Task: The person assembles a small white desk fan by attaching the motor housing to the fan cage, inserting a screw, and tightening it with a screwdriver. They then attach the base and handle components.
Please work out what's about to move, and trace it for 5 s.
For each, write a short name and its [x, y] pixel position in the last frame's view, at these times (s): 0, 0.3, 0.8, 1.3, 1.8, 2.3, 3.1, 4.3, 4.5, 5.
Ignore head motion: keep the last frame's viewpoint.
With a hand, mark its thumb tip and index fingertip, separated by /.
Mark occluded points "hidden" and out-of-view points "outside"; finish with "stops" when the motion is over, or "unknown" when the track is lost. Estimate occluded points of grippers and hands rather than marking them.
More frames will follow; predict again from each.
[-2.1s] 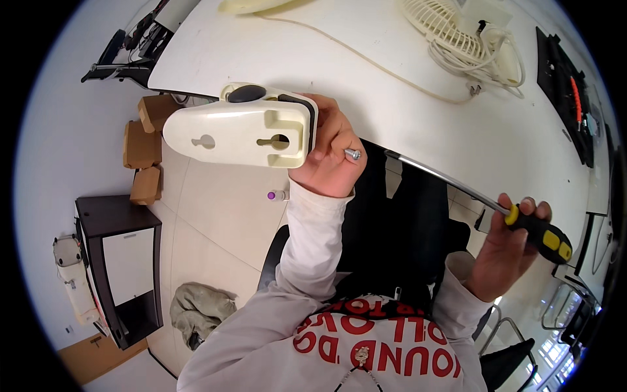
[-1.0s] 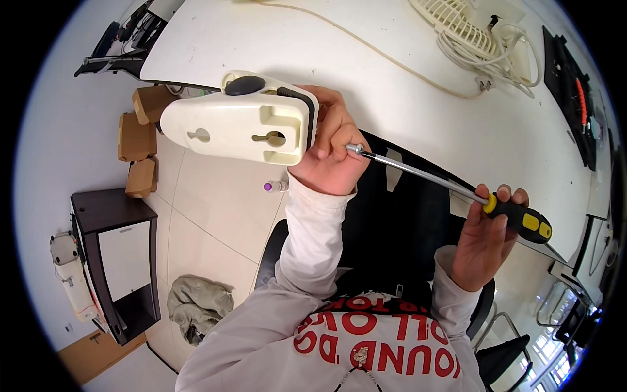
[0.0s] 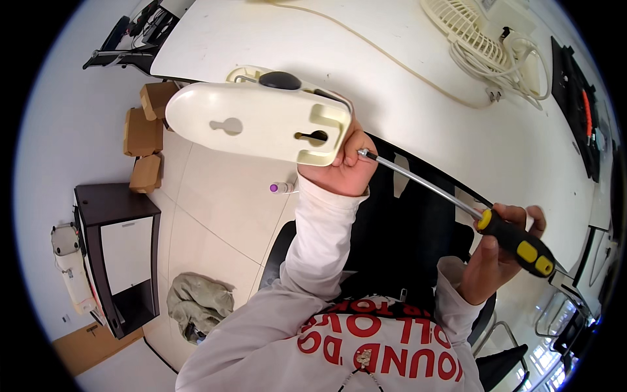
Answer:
cream plastic fan clamp base: [263, 120] [262, 117] [255, 104] [262, 96] [268, 95] [271, 97] [281, 101] [406, 197] [402, 202] [407, 220]
black and yellow screwdriver: [471, 212] [473, 217] [454, 216] [467, 216] [478, 220] [477, 214] [475, 205] hidden hidden hidden
small silver screw: [362, 152] [363, 154] [344, 155] [347, 151] [342, 134] [342, 126] hidden [441, 177] [439, 181] [450, 193]
left hand: [313, 109]/[314, 107] [313, 111]/[316, 112] [294, 115]/[301, 120] [305, 111]/[314, 111] [309, 116]/[316, 109] [306, 118]/[315, 110] [297, 121]/[318, 101] [320, 189]/[311, 123] [305, 182]/[318, 120] [346, 169]/[352, 130]
right hand: [480, 234]/[530, 208] [534, 277]/[557, 219] [499, 276]/[524, 234] [525, 279]/[540, 241] [538, 294]/[547, 252] [533, 291]/[546, 248] [532, 284]/[542, 240] [531, 252]/[535, 222] [525, 253]/[536, 229] [534, 248]/[532, 213]

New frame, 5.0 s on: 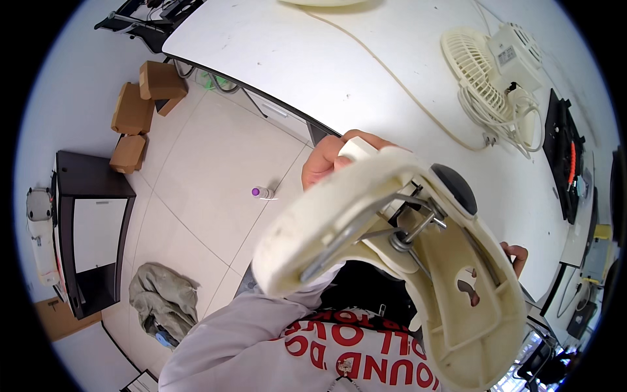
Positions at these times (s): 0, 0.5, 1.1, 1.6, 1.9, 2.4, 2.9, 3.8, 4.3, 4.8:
cream plastic fan clamp base: [407, 240] [398, 203] [434, 224] [443, 227] [437, 226] [432, 211] [422, 215] [420, 220] [431, 225] [423, 222]
black and yellow screwdriver: hidden hidden hidden hidden [521, 277] [513, 275] [504, 271] [493, 265] [496, 272] [485, 261]
small silver screw: [437, 221] [426, 205] [447, 216] [450, 223] [439, 214] [431, 208] [427, 211] [423, 214] [426, 215] [423, 211]
left hand: [360, 186]/[367, 152] [373, 196]/[370, 132] [376, 171]/[380, 168] [389, 172]/[387, 181] [384, 173]/[384, 175] [379, 170]/[374, 163] [388, 186]/[379, 171] [381, 181]/[374, 174] [387, 181]/[380, 178] [392, 183]/[381, 169]
right hand: [509, 277]/[509, 247] [496, 281]/[508, 267] [511, 282]/[517, 260] [514, 292]/[522, 274] [525, 284]/[524, 263] [517, 286]/[522, 262] [517, 289]/[523, 265] [516, 285]/[511, 263] [515, 276]/[508, 261] [516, 286]/[513, 262]

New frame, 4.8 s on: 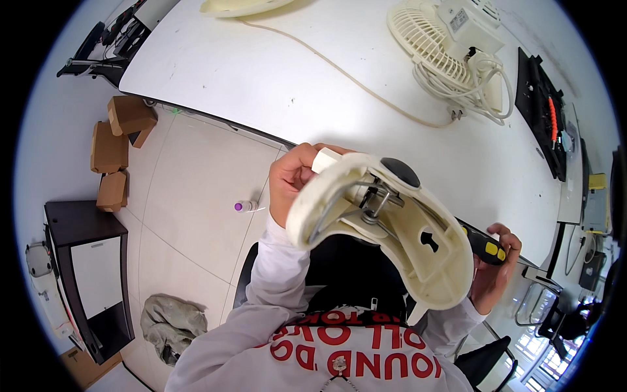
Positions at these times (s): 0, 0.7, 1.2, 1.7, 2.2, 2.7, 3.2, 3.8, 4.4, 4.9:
cream plastic fan clamp base: [387, 218] [500, 321] [487, 339] [496, 316] [503, 291] [498, 278] [495, 281] [494, 284] [499, 295] [500, 245]
black and yellow screwdriver: [472, 238] hidden hidden [419, 249] [397, 249] [394, 247] [394, 249] [397, 255] [421, 257] [429, 257]
left hand: [345, 185]/[333, 172] [459, 298]/[413, 284] [457, 342]/[443, 337] [471, 323]/[468, 320] [486, 316]/[488, 311] [479, 303]/[478, 297] [478, 323]/[476, 304] [476, 312]/[466, 313] [469, 347]/[454, 327] [439, 278]/[413, 265]
right hand: [509, 260]/[503, 234] [505, 257]/[493, 240] [473, 249]/[461, 236] [435, 247]/[422, 236] [421, 246]/[410, 236] [414, 250]/[403, 240] [414, 247]/[404, 236] [414, 246]/[405, 234] [432, 249]/[426, 235] [453, 257]/[450, 240]

